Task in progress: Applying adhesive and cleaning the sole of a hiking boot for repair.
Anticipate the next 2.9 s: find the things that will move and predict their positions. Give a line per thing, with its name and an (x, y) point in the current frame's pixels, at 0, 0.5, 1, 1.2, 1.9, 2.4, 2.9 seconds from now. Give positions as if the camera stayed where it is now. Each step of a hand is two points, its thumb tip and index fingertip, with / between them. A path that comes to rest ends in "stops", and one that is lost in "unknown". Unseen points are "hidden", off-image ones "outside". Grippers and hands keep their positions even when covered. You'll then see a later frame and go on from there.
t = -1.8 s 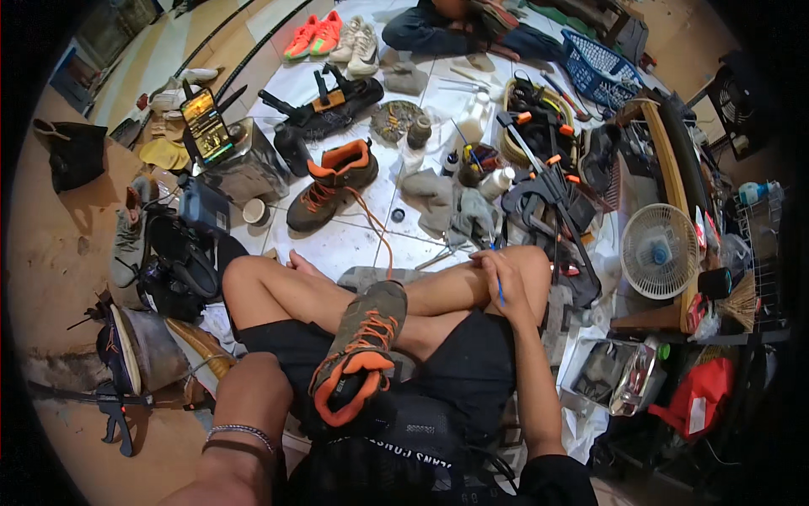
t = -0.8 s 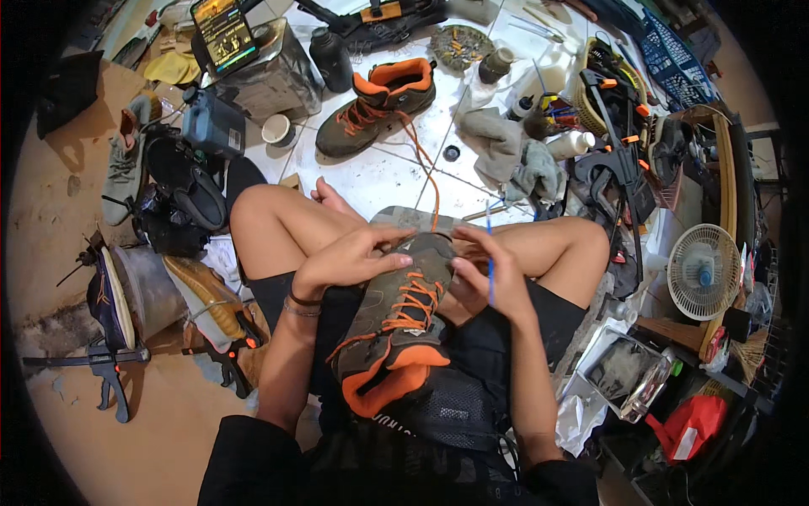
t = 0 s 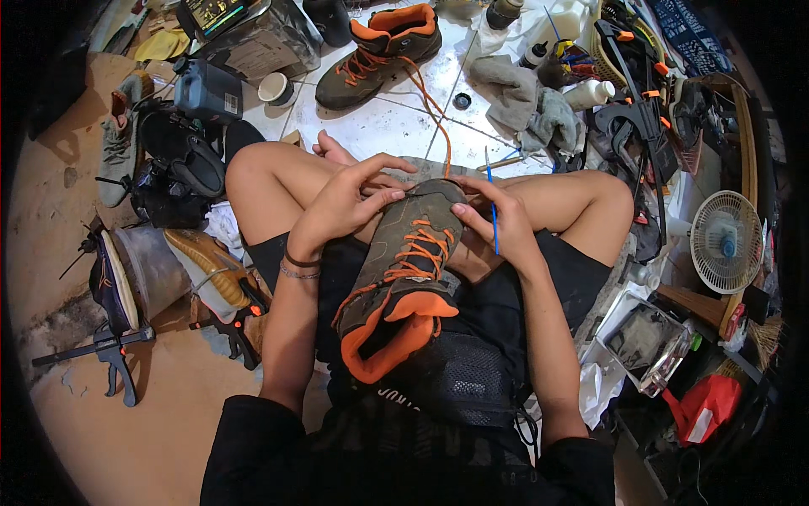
left hand: (400, 196)/(412, 170) (420, 194)/(417, 183) (420, 185)/(412, 180) (423, 188)/(414, 182) (438, 183)/(432, 169) (429, 182)/(427, 177) (426, 187)/(420, 183)
right hand: (455, 210)/(459, 181) (456, 209)/(459, 183) (457, 198)/(466, 181) (458, 198)/(466, 189) (468, 185)/(470, 178) (460, 197)/(467, 186) (470, 187)/(469, 183)

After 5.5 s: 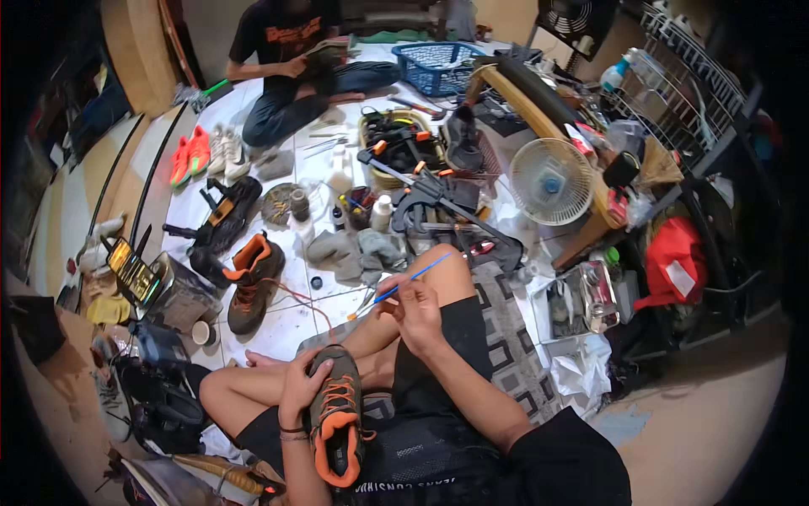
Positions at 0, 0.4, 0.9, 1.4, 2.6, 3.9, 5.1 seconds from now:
olive hiking boot with orange laces: (336, 411) (343, 407) (349, 409) (349, 411) (349, 411) (324, 390) (326, 393)
small blue-handled brush: (402, 283) (403, 298) (406, 297) (331, 165) (340, 158) (372, 335) (369, 328)
left hand: (333, 359)/(331, 349) (340, 362)/(335, 345) (347, 357)/(343, 341) (348, 358)/(345, 342) (348, 362)/(346, 345) (342, 356)/(329, 343) (344, 359)/(331, 335)
right hand: (415, 279)/(388, 286) (402, 294)/(387, 303) (403, 292)/(391, 297) (329, 155)/(331, 165) (343, 151)/(339, 155) (363, 335)/(373, 333) (356, 331)/(361, 330)

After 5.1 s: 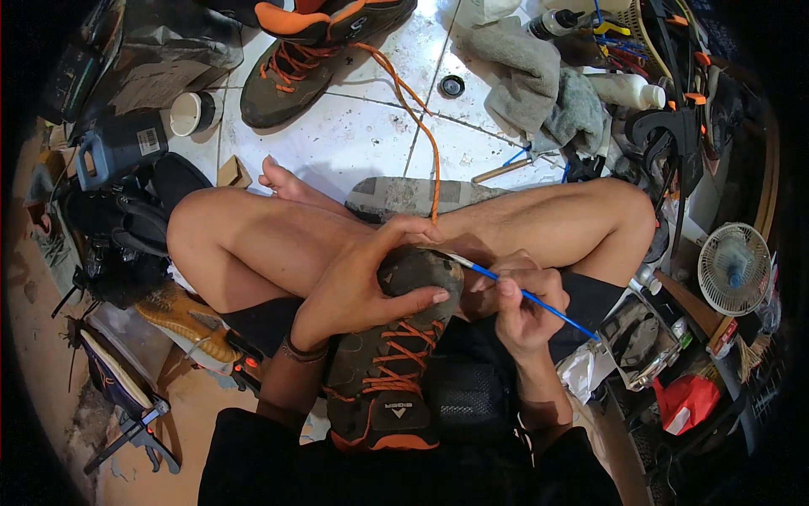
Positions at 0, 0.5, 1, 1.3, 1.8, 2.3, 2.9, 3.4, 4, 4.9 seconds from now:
olive hiking boot with orange laces: (392, 357) (386, 355) (393, 354) (391, 355) (391, 353) (389, 354) (390, 355) (334, 344) (308, 375) (298, 428)
small blue-handled brush: (518, 293) (512, 286) (517, 293) (510, 305) outside outside outside hidden (491, 248) (475, 305)
left hand: (439, 294)/(434, 231) (438, 295)/(436, 240) (438, 294)/(437, 241) (436, 294)/(435, 242) (436, 290)/(435, 242) (437, 291)/(434, 244) (438, 289)/(436, 243) (275, 272)/(282, 203) (274, 324)/(247, 270) (164, 427)/(131, 378)
right hand: (492, 276)/(500, 278) (489, 271)/(496, 278) (498, 276)/(503, 282) (495, 289)/(503, 295) outside outside outside unknown

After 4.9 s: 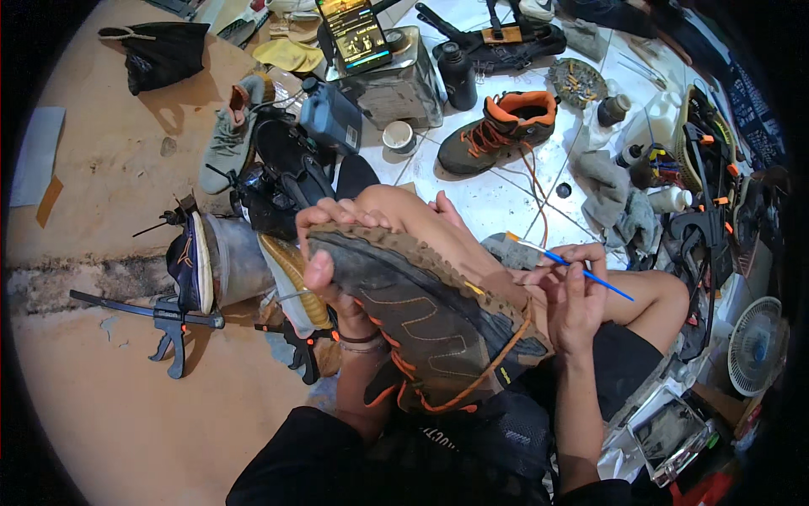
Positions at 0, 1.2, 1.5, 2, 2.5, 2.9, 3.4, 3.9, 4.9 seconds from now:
olive hiking boot with orange laces: (430, 316) (426, 285) (530, 344) (538, 373) (546, 385) (547, 390) stops
small blue-handled brush: (569, 266) (650, 347) (639, 328) (621, 339) (630, 368) (617, 410) (601, 413) (606, 407) (613, 407)
left hand: (313, 259)/(323, 212) (277, 224)/(313, 205) (412, 292)/(415, 282) (541, 356)/(547, 327) (572, 381)/(582, 348) (571, 390)/(558, 355) (571, 393)/(558, 350) stops
right hand: (573, 265)/(566, 257) (654, 315)/(633, 284) (644, 319)/(623, 295) (628, 332)/(604, 321) (639, 363)/(625, 338) (601, 396)/(609, 392) (585, 396)/(596, 392) (593, 390)/(600, 386) (599, 387)/(603, 385)

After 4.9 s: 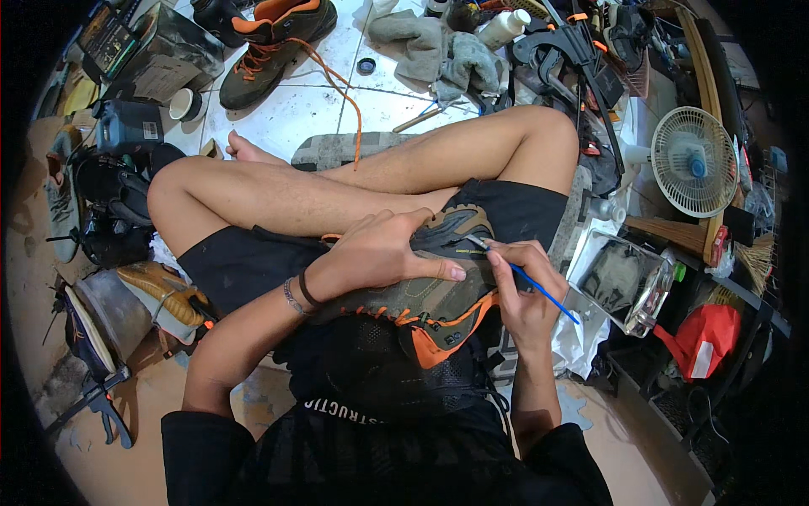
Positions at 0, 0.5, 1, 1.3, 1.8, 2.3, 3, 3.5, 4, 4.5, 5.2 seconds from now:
olive hiking boot with orange laces: (426, 291) (421, 286) (420, 271) (415, 267) (409, 265) (378, 216) (368, 232) (375, 248) (384, 250) (386, 247) (367, 255)
small blue-handled brush: (522, 277) (520, 281) outside outside outside (484, 29) (499, 130) (495, 244) (505, 269) (493, 260) (477, 259)
left hand: (459, 280)/(425, 232) (456, 277)/(425, 228) (453, 257)/(460, 204) (450, 247)/(452, 225) (447, 240)/(451, 226) (352, 215)/(382, 139) (397, 233)/(383, 133) (413, 252)/(388, 145) (416, 257)/(389, 149) (415, 254)/(388, 147) (383, 265)/(364, 156)
right hand: (489, 259)/(494, 255) (502, 257)/(507, 260) outside outside outside (513, 13)/(475, 14) (491, 119)/(501, 120) (440, 231)/(477, 208) (454, 256)/(488, 233) (444, 251)/(469, 229) (432, 242)/(456, 222)

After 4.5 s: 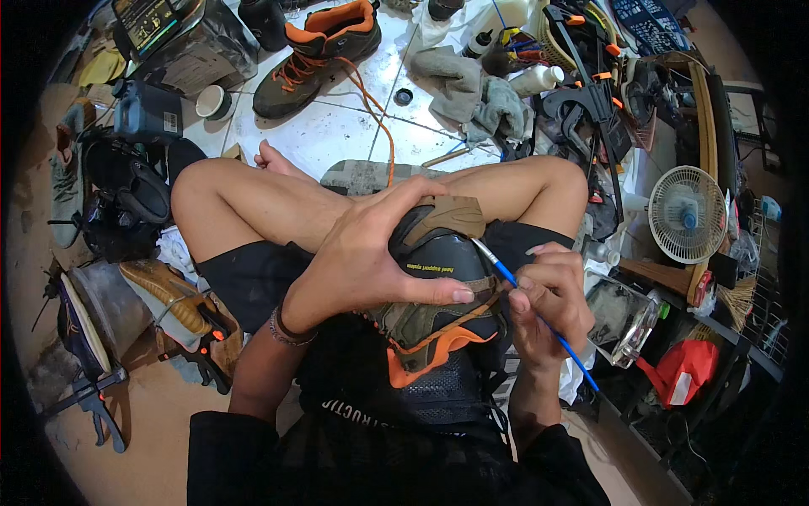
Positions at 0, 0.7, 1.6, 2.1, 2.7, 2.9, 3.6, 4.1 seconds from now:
olive hiking boot with orange laces: (440, 288) (423, 294) (359, 324) (366, 328) (356, 324) (356, 322) (342, 309) (331, 261)
small blue-handled brush: (532, 307) (520, 306) (432, 349) (473, 300) (453, 334) (448, 337) (423, 323) (467, 198)
left hand: (465, 296)/(448, 198) (438, 304)/(427, 203) (329, 258)/(369, 242) (347, 300)/(377, 248) (326, 288)/(359, 235) (329, 287)/(352, 235) (314, 256)/(331, 203) (290, 185)/(306, 137)
right hand: (489, 296)/(519, 283) (483, 288)/(509, 277) (381, 343)/(409, 338) (435, 307)/(448, 291) (404, 335)/(421, 310) (396, 333)/(415, 310) (372, 318)/(391, 299) (437, 187)/(433, 189)

